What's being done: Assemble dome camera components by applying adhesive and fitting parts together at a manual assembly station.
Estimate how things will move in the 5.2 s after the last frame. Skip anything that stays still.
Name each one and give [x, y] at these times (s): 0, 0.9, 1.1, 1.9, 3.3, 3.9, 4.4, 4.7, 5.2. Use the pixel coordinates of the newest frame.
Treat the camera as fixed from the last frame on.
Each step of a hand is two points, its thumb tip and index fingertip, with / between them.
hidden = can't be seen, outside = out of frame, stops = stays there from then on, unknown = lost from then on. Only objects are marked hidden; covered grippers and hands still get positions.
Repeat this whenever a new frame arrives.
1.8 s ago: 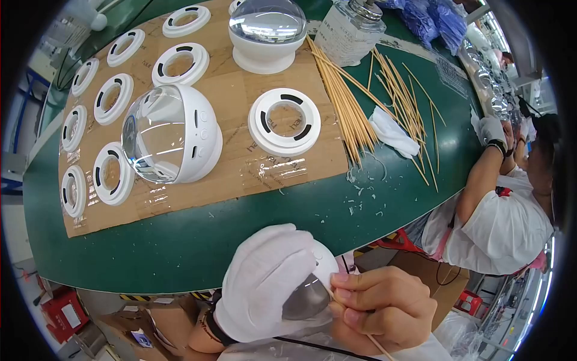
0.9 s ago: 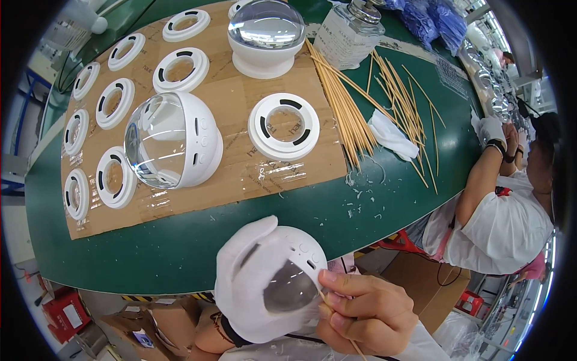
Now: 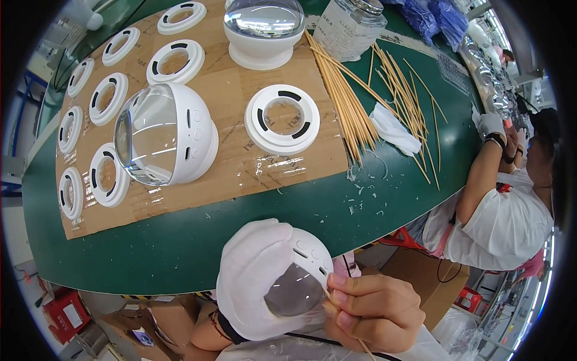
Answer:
white dome camera: [296, 273] [303, 275] [304, 277] [302, 275] [296, 277] [226, 304] hidden [496, 189] [446, 140]
thin wooden stick: [350, 325] [392, 324] [391, 325] [396, 328] [409, 325] [429, 290] [465, 241] [452, 160] [443, 118]
left hand: [316, 296]/[295, 247] [320, 290]/[294, 247] [322, 290]/[298, 250] [317, 290]/[325, 271] [320, 288]/[311, 262] [268, 303]/[193, 323] unknown
right hand: [319, 300]/[341, 315] [332, 309]/[353, 307] [330, 301]/[349, 299] [336, 287]/[346, 295] [353, 294]/[364, 296] [380, 260]/[388, 259] [443, 215]/[442, 206] [441, 154]/[422, 149] [429, 122]/[432, 114]

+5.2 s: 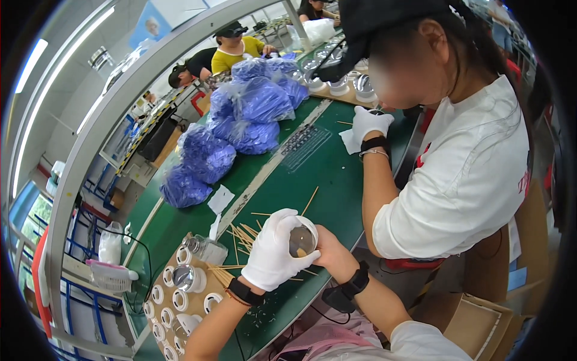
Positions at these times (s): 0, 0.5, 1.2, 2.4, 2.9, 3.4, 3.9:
thin wooden stick: [305, 209] [312, 204] [320, 205] stops
left hand: [314, 256]/[300, 222] [310, 254]/[305, 227] [317, 244]/[313, 229] [291, 272]/[309, 231] [294, 273]/[310, 230] [305, 272]/[313, 234] [291, 270]/[311, 236]
right hand: [298, 227]/[288, 226] [301, 222]/[290, 222] [311, 221]/[299, 223] stops

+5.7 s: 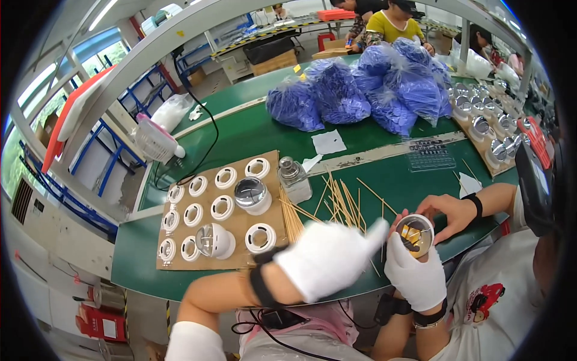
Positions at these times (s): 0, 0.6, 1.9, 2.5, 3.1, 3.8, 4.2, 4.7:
white dome camera: [252, 194] [264, 191] [259, 290] [259, 293] [256, 295] [261, 290] stops
thin wooden stick: hidden hidden [297, 302] [290, 311] [295, 322] [268, 332] [266, 332] [263, 329]
left hand: [358, 250]/[375, 225] [269, 198]/[268, 180] [273, 302]/[251, 271] [277, 310]/[246, 280] [278, 311]/[241, 284] [274, 301]/[253, 269] stops
right hand: [428, 238]/[412, 223] [402, 236]/[386, 229] [268, 300]/[271, 295] [266, 305]/[271, 301] [264, 307]/[262, 304] [262, 313]/[261, 315] stops

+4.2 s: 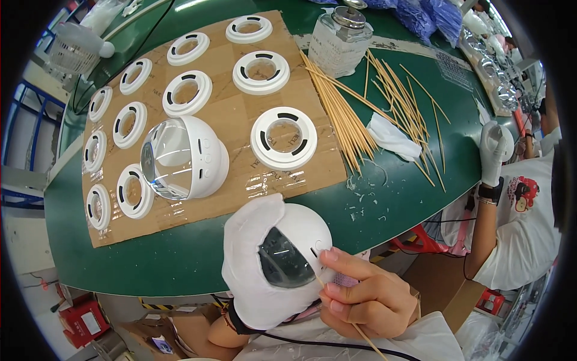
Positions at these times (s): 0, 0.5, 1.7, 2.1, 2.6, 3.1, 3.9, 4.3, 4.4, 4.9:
white dome camera: [294, 245] [294, 247] [295, 248] [293, 248] [294, 247] [288, 249] [245, 268] [242, 275] [251, 274] [316, 280]
thin wooden stick: [352, 322] [344, 321] [360, 318] [360, 318] [363, 314] [366, 282] [378, 277] [384, 269] [392, 269] [387, 237]
left hand: [321, 259]/[274, 205] [321, 263]/[271, 210] [323, 257]/[282, 211] [322, 254]/[283, 212] [324, 257]/[281, 212] [322, 259]/[285, 220] [282, 281]/[224, 237] [294, 295]/[207, 240] [308, 300]/[221, 245] [350, 304]/[316, 262]
right hand: [318, 293]/[334, 301] [313, 292]/[326, 298] [319, 288]/[342, 298] [320, 288]/[343, 298] [320, 288]/[348, 299] [328, 260]/[349, 268] [312, 282]/[327, 272] [322, 280]/[322, 270] [336, 276]/[325, 262] [364, 240]/[334, 234]

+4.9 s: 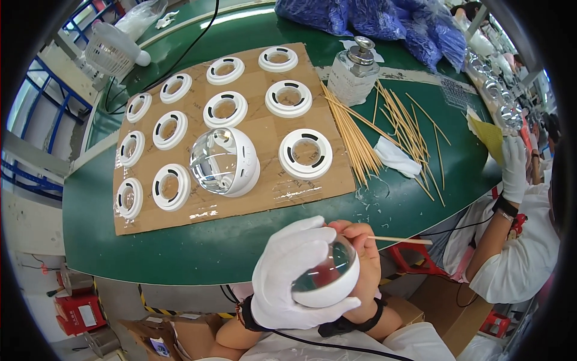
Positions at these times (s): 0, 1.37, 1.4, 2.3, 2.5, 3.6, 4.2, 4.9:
white dome camera: [325, 270] [314, 253] [313, 253] [333, 255] [335, 257] [317, 244] [322, 241] [309, 243]
thin wooden stick: [388, 239] [417, 257] [418, 251] [416, 254] [418, 252] [409, 170] stops
white wiping cloth: [397, 158] [397, 158] [397, 158] [397, 158] [397, 158] [402, 156] [421, 84] [371, 56]
left hand: [354, 295]/[327, 244] [334, 268]/[309, 224] [335, 268]/[310, 223] [349, 266]/[329, 219] [350, 269]/[338, 226] [320, 273]/[343, 267] [338, 258]/[324, 219] [330, 258]/[310, 226]
right hand: [368, 240]/[343, 234] [391, 253]/[365, 229] [387, 255]/[361, 233] [362, 264]/[377, 248] [364, 265]/[375, 245] [422, 154]/[425, 152] [429, 71]/[433, 72] [374, 56]/[368, 47]

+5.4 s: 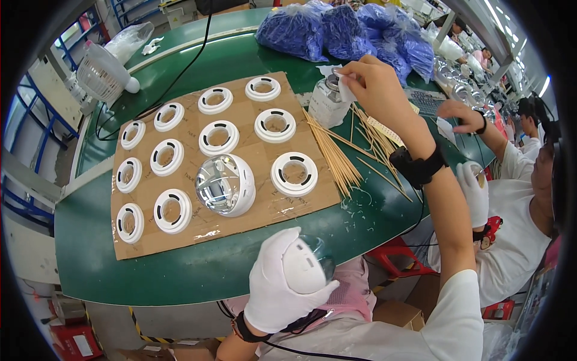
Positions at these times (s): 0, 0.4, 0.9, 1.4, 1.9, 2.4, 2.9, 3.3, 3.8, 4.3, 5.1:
white dome camera: [307, 264] [291, 257] [291, 259] [293, 266] [296, 273] stops
white wiping cloth: [346, 88] [346, 88] [349, 86] [354, 141] [305, 266] [314, 284] [315, 273] [312, 274] [314, 278] [313, 275] [318, 275]
left hand: [333, 283]/[300, 236] [312, 272]/[285, 234] [312, 273]/[282, 237] [320, 284]/[279, 235] [322, 288]/[291, 244] [322, 289]/[292, 248] [322, 290]/[292, 248] [322, 292]/[294, 250] stops
right hand: [345, 79]/[338, 70] [348, 77]/[340, 69] [353, 76]/[341, 69] [362, 135]/[344, 122] [318, 281]/[302, 270] [319, 289]/[307, 285] [314, 285]/[307, 277] [313, 286]/[303, 277] [311, 291]/[307, 284] [308, 292]/[304, 282] [309, 293]/[306, 287]

